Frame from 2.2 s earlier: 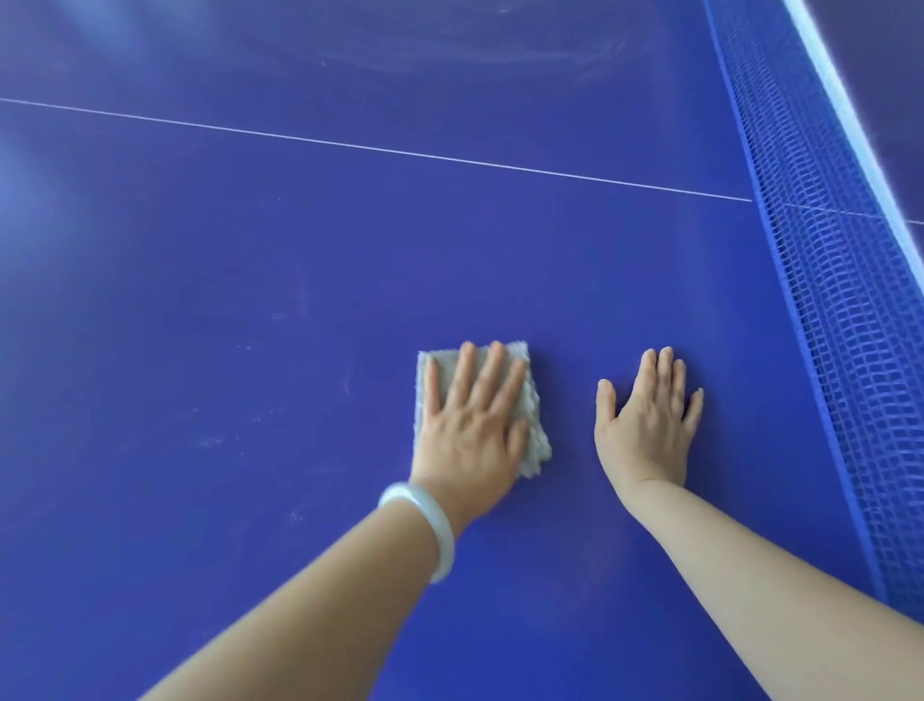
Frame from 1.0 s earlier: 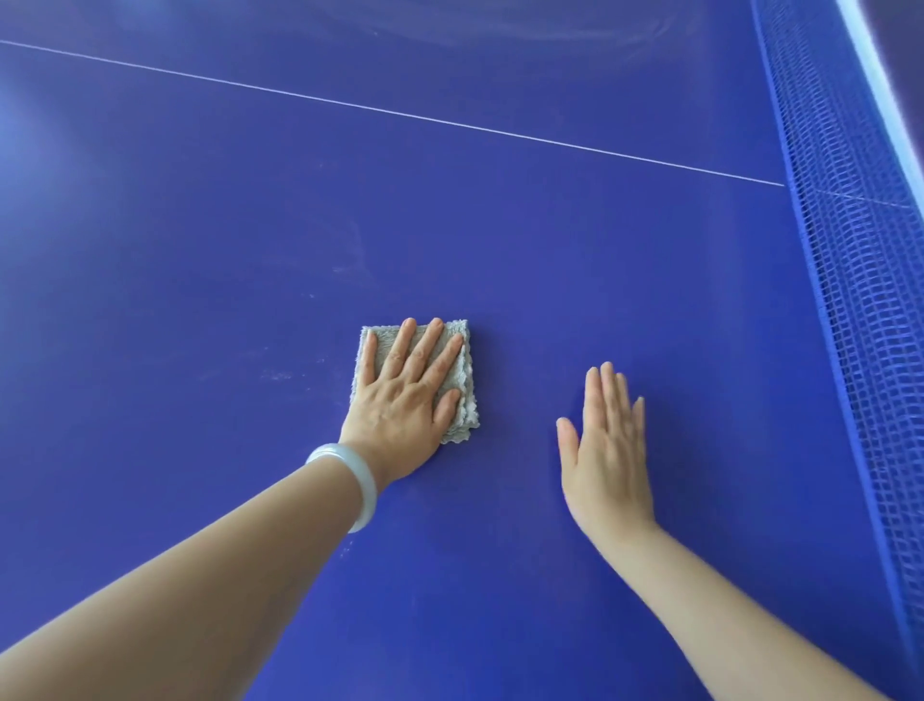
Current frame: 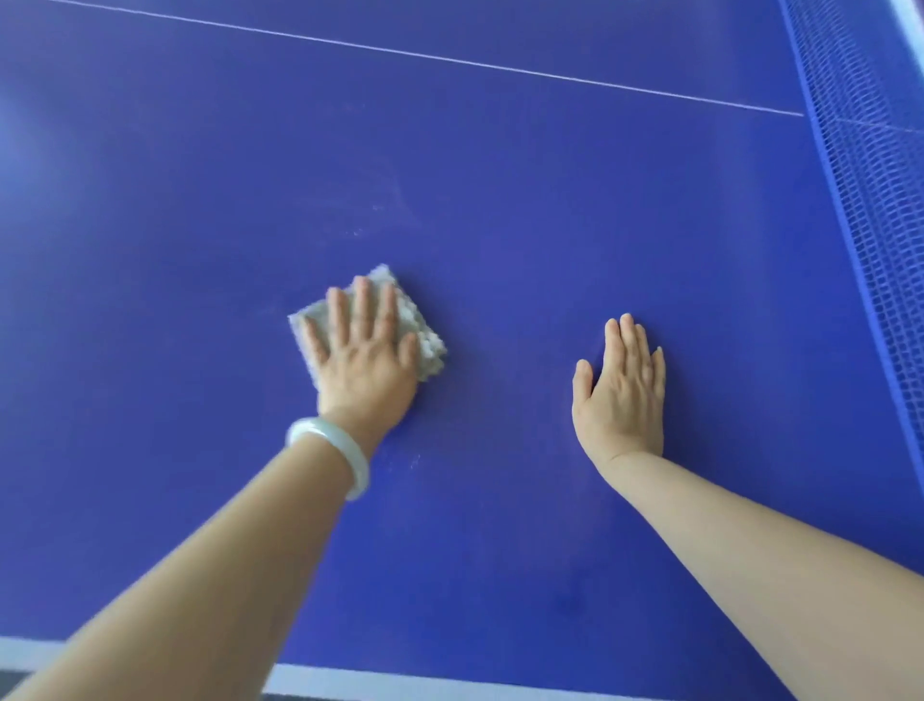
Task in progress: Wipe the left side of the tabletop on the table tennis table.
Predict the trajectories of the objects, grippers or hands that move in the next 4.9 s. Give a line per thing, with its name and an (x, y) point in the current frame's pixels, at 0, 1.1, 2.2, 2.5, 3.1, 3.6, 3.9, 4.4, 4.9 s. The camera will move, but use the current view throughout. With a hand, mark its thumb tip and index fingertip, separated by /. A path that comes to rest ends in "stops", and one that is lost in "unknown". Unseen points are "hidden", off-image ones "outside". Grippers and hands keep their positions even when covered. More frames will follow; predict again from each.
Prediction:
folded gray cleaning cloth: (367, 334) (397, 533) (260, 445) (336, 421) (311, 326) (308, 320) (360, 316) (364, 221) (315, 166)
left hand: (401, 332)/(382, 283) (433, 541)/(428, 474) (298, 454)/(287, 390) (361, 442)/(384, 385) (342, 343)/(366, 294) (337, 329)/(358, 282) (386, 328)/(406, 290) (391, 223)/(391, 182) (340, 164)/(332, 125)
right hand: (589, 363)/(619, 325) (587, 359)/(618, 322) (501, 426)/(549, 395) (505, 427)/(552, 395) (497, 424)/(548, 397) (524, 275)/(552, 248) (502, 223)/(554, 212) (503, 226)/(558, 213) (503, 231)/(556, 217)

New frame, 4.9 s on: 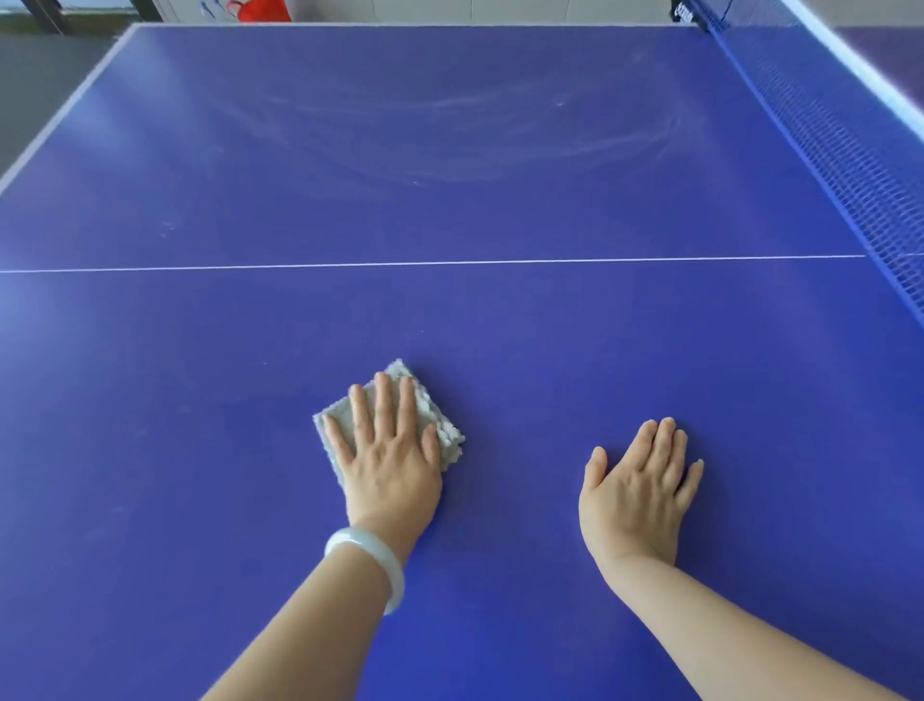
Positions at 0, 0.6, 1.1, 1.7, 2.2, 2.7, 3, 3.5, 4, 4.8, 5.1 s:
folded gray cleaning cloth: (388, 428) (408, 404) (430, 402) (439, 390) (293, 316) (244, 416) (484, 557) (347, 507) (322, 686) (233, 578) outside
left hand: (417, 423)/(399, 375) (442, 406)/(432, 352) (465, 404)/(454, 357) (470, 392)/(457, 350) (321, 309)/(301, 279) (274, 409)/(258, 366) (522, 581)/(524, 508) (380, 512)/(380, 449) outside/(363, 621) (282, 576)/(258, 513) outside
right hand: (604, 457)/(659, 432) (595, 462)/(625, 428) (550, 342)/(594, 318) (538, 344)/(576, 313) (537, 342)/(574, 312) (539, 344)/(574, 315) (540, 342)/(575, 314) (529, 454)/(554, 412) (499, 537)/(539, 483) stops

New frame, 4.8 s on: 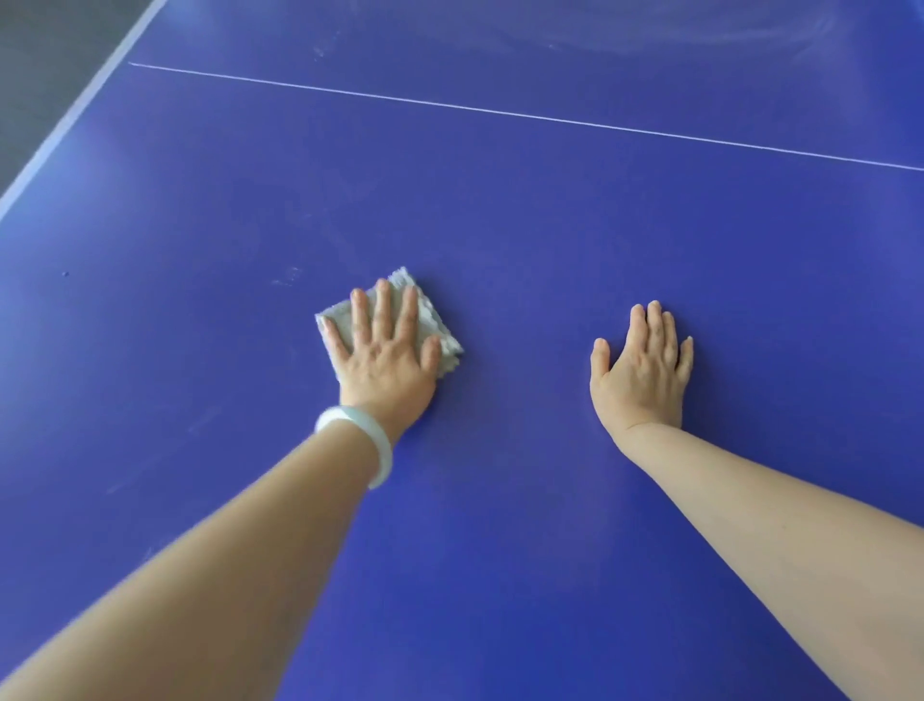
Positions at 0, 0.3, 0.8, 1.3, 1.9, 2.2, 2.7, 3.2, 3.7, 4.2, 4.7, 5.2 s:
folded gray cleaning cloth: (388, 332) (581, 591) (594, 602) (463, 527) outside (357, 644) (379, 638) (375, 641) (214, 633) (193, 552) (336, 532) (217, 465)
left hand: (429, 336)/(409, 289) (615, 638)/(635, 558) (640, 651)/(640, 559) (506, 546)/(506, 470) outside/(672, 681) (397, 656)/(374, 576) (420, 656)/(414, 574) (419, 653)/(410, 572) (258, 637)/(235, 563) (226, 563)/(223, 491) (359, 567)/(385, 494) (252, 481)/(257, 416)
right hand: (607, 344)/(646, 311) (606, 343)/(646, 309) (607, 343)/(646, 310) (607, 348)/(639, 312) (657, 514)/(686, 463) (647, 518)/(687, 466) (626, 542)/(654, 471) (459, 519)/(473, 459) (402, 484)/(433, 419) (423, 477)/(436, 422) (429, 471)/(442, 419) (410, 477)/(441, 423)

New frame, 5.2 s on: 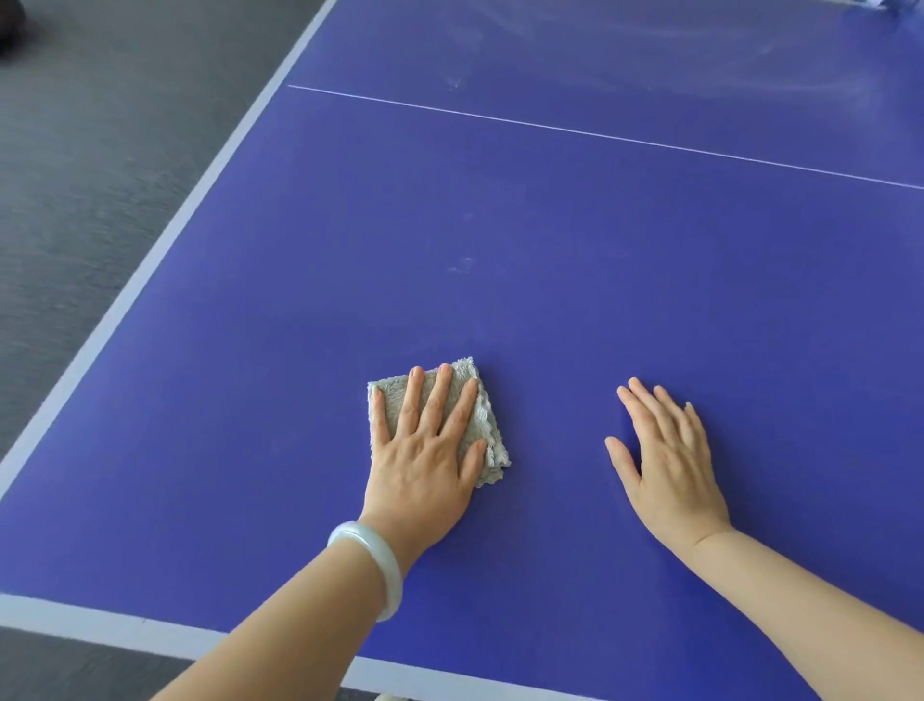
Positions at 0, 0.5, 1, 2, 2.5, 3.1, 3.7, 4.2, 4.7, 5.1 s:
folded gray cleaning cloth: (436, 426) (518, 438) (379, 334) (551, 271) (533, 244) (609, 263) (560, 281) (483, 191) (484, 190) (473, 146)
left hand: (476, 439)/(466, 383) (554, 459)/(557, 401) (415, 338)/(395, 298) (583, 277)/(579, 243) (563, 247)/(556, 211) (640, 273)/(649, 243) (592, 294)/(592, 259) (512, 195)/(504, 164) (514, 191)/(505, 162) (500, 146)/(496, 118)
right hand: (613, 441)/(627, 396) (617, 314)/(648, 294) (609, 318)/(644, 299) (614, 314)/(644, 299) (649, 273)/(668, 241) (657, 204)/(673, 201) (625, 219)/(658, 201) (623, 221)/(658, 200) (574, 190)/(609, 176) (558, 194)/(577, 169)

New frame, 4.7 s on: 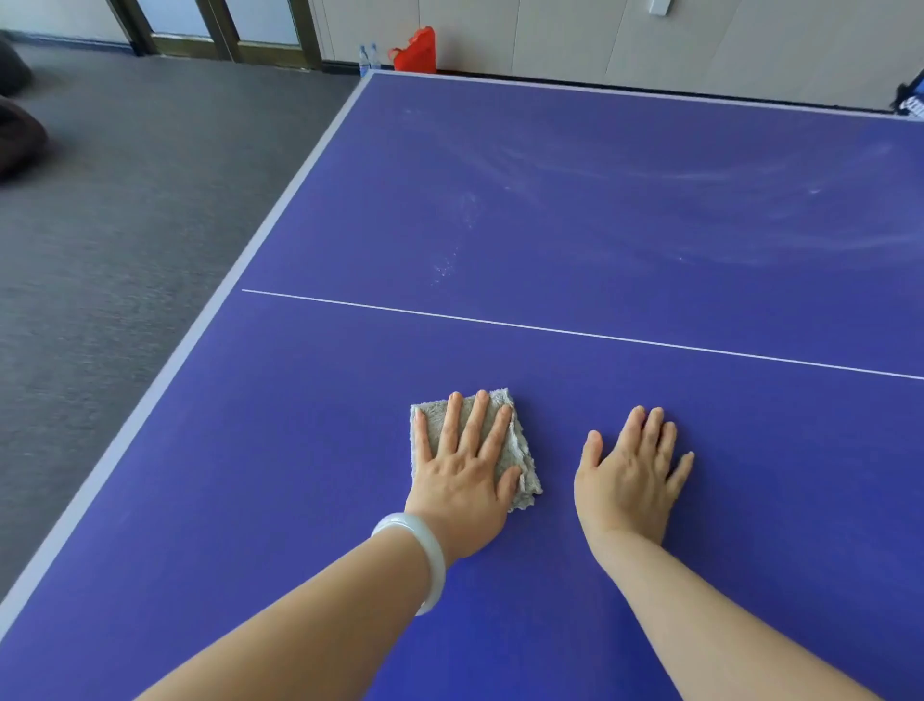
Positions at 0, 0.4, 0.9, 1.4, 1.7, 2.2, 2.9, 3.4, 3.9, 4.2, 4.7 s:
folded gray cleaning cloth: (472, 454) (460, 365) (522, 619) (501, 494) (480, 607) outside (516, 678) (474, 692) (305, 641) (315, 649) (190, 485)
left hand: (513, 465)/(500, 405) (494, 369)/(489, 327) (565, 659)/(567, 573) (536, 505)/(538, 446) (494, 643)/(519, 573) outside/(586, 686) outside/(560, 629) outside/(518, 631) (344, 650)/(342, 560) (360, 657)/(358, 572) (230, 478)/(215, 428)
right hand: (595, 437)/(640, 410) (573, 440)/(598, 400) (574, 441)/(597, 402) (578, 436)/(598, 402) (580, 435)/(598, 402) (579, 439)/(598, 401) (577, 437)/(597, 403) (576, 438)/(598, 401) (499, 505)/(511, 444) (419, 464)/(460, 424) (417, 462)/(463, 422)

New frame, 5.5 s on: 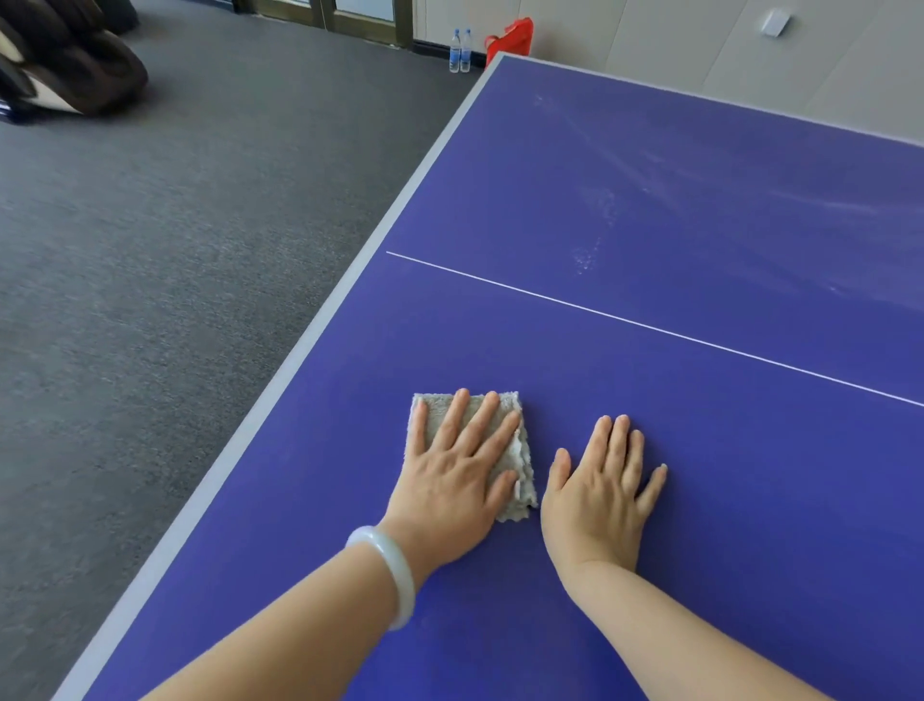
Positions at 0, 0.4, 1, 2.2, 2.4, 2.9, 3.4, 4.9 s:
folded gray cleaning cloth: (469, 457) (489, 424) (387, 292) (306, 362) (266, 470) (414, 498) (209, 565) outside
left hand: (507, 469)/(508, 413) (526, 436)/(533, 382) (416, 290)/(409, 255) (333, 359)/(317, 319) (301, 466)/(286, 412) (447, 498)/(442, 438) (249, 550)/(225, 490) outside
right hand: (564, 453)/(613, 418) (569, 415)/(595, 372) (531, 384)/(560, 345) (479, 447)/(510, 402) (475, 450)/(509, 406) (500, 442)/(504, 408) (486, 468)/(493, 422) outside/(530, 628)

